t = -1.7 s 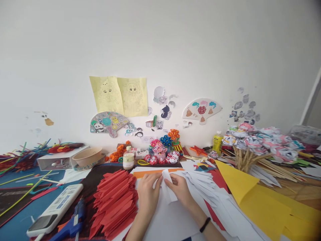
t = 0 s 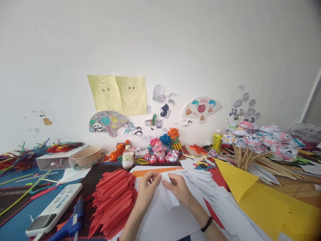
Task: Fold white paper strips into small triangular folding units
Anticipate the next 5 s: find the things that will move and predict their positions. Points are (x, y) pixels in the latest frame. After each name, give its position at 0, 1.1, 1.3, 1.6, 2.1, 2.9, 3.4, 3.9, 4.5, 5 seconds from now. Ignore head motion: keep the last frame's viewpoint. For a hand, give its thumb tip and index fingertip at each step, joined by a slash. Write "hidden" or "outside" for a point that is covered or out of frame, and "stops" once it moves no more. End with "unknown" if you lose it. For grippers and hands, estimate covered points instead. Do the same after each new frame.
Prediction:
small folded white paper: (169, 191) (170, 191) (162, 177) (166, 168) (166, 167) (165, 168) (166, 167) (162, 170) (163, 169) (165, 169)
left hand: (160, 175)/(161, 179) (162, 178)/(162, 179) (159, 174)/(158, 175) (161, 174)/(160, 180) (166, 178)/(164, 184) (164, 176)/(163, 182) (164, 176)/(163, 183) (163, 177)/(161, 183) (163, 178)/(161, 184) (159, 178)/(164, 170)
right hand: (164, 181)/(174, 185) (165, 180)/(172, 187) (168, 176)/(168, 173) (168, 174)/(165, 176) (168, 174)/(167, 182) (167, 175)/(167, 182) (166, 176)/(167, 182) (163, 182)/(166, 187) (166, 178)/(168, 185) (169, 174)/(169, 181)

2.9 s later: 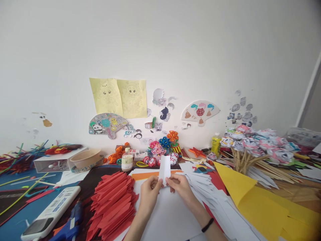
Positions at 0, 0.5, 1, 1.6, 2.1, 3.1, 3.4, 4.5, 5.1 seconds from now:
left hand: (163, 178)/(163, 185) (163, 179)/(163, 185) (163, 179)/(160, 186) (163, 180)/(160, 187) (159, 181)/(164, 173) (162, 178)/(161, 175) (163, 179)/(161, 184) (161, 177)/(161, 186) (167, 182)/(165, 190)
right hand: (167, 177)/(167, 184) (166, 178)/(166, 184) (162, 185)/(166, 190) (166, 180)/(168, 187) (169, 177)/(169, 183) (166, 181)/(163, 180) (165, 182)/(163, 183) (166, 180)/(165, 182) (168, 178)/(167, 181)

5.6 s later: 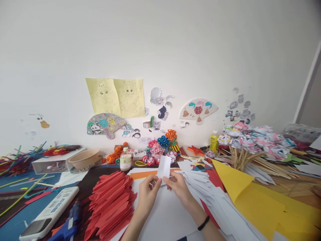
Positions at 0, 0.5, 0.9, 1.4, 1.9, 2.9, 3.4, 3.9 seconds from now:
small folded white paper: (164, 168) (164, 170) (164, 170) (161, 170) (161, 170) (164, 170) (162, 171) (160, 184)
left hand: (161, 178)/(160, 183) (158, 176)/(159, 181) (157, 176)/(158, 181) (157, 177)/(157, 181) (158, 176)/(158, 184) (158, 177)/(158, 185) (156, 176)/(156, 178) (155, 176)/(155, 175)
right hand: (164, 176)/(162, 177) (162, 179)/(161, 179) (160, 181)/(159, 180) (159, 182)/(160, 185) (162, 178)/(162, 184) (162, 179)/(161, 185) (161, 181)/(161, 185) (159, 183)/(161, 188)

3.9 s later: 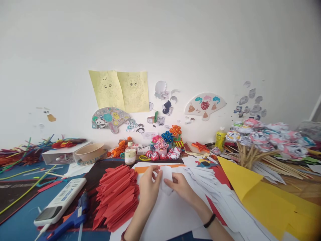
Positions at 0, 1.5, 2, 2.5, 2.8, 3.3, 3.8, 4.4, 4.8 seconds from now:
small folded white paper: (166, 179) (169, 180) (170, 181) (169, 181) (170, 183) (170, 186) (171, 188) (171, 185) (166, 174)
left hand: (160, 171)/(160, 170) (162, 169)/(163, 172) (165, 171)/(164, 175) (164, 171)/(163, 176) (165, 172)/(163, 178) (163, 172)/(163, 177) (163, 172)/(163, 177) (163, 175)/(165, 176) (159, 169)/(158, 170)

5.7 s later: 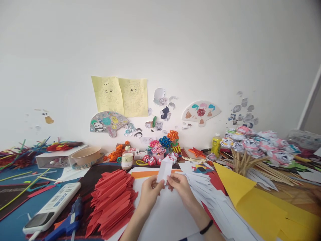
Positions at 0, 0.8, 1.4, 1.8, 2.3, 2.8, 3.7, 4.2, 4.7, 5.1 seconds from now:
small folded white paper: (165, 171) (164, 170) (163, 171) (164, 171) (167, 171) (167, 172) (169, 173) (168, 177) (171, 198) (172, 204)
left hand: (166, 180)/(165, 184) (165, 180)/(163, 185) (160, 182)/(164, 185) (161, 179)/(162, 173) (160, 177)/(160, 181) (161, 178)/(161, 183) (163, 179)/(164, 189) (161, 179)/(161, 189) (164, 199)/(164, 199) (164, 201)/(165, 203)
right hand: (167, 177)/(168, 184) (166, 176)/(166, 185) (167, 178)/(169, 188) (165, 180)/(165, 185) (164, 181)/(161, 181) (165, 179)/(163, 185) (167, 179)/(167, 183) (175, 170)/(173, 175) (177, 202)/(181, 201) (177, 201)/(181, 204)

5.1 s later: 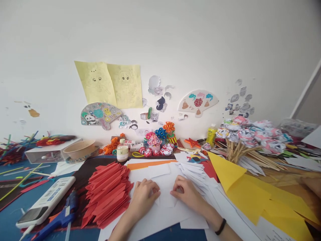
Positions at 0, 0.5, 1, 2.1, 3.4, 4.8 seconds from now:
small folded white paper: (166, 194) (165, 195) (166, 198) (167, 200) stops
left hand: (158, 192)/(159, 194) (156, 194)/(158, 193) (157, 193)/(161, 193) (160, 194)/(162, 199) (160, 196)/(164, 196) (161, 199)/(161, 200)
right hand: (171, 191)/(174, 193) (174, 196)/(174, 194) (176, 195)/(174, 194) (174, 192)/(170, 195) (178, 196)/(171, 198) (175, 193)/(173, 198)

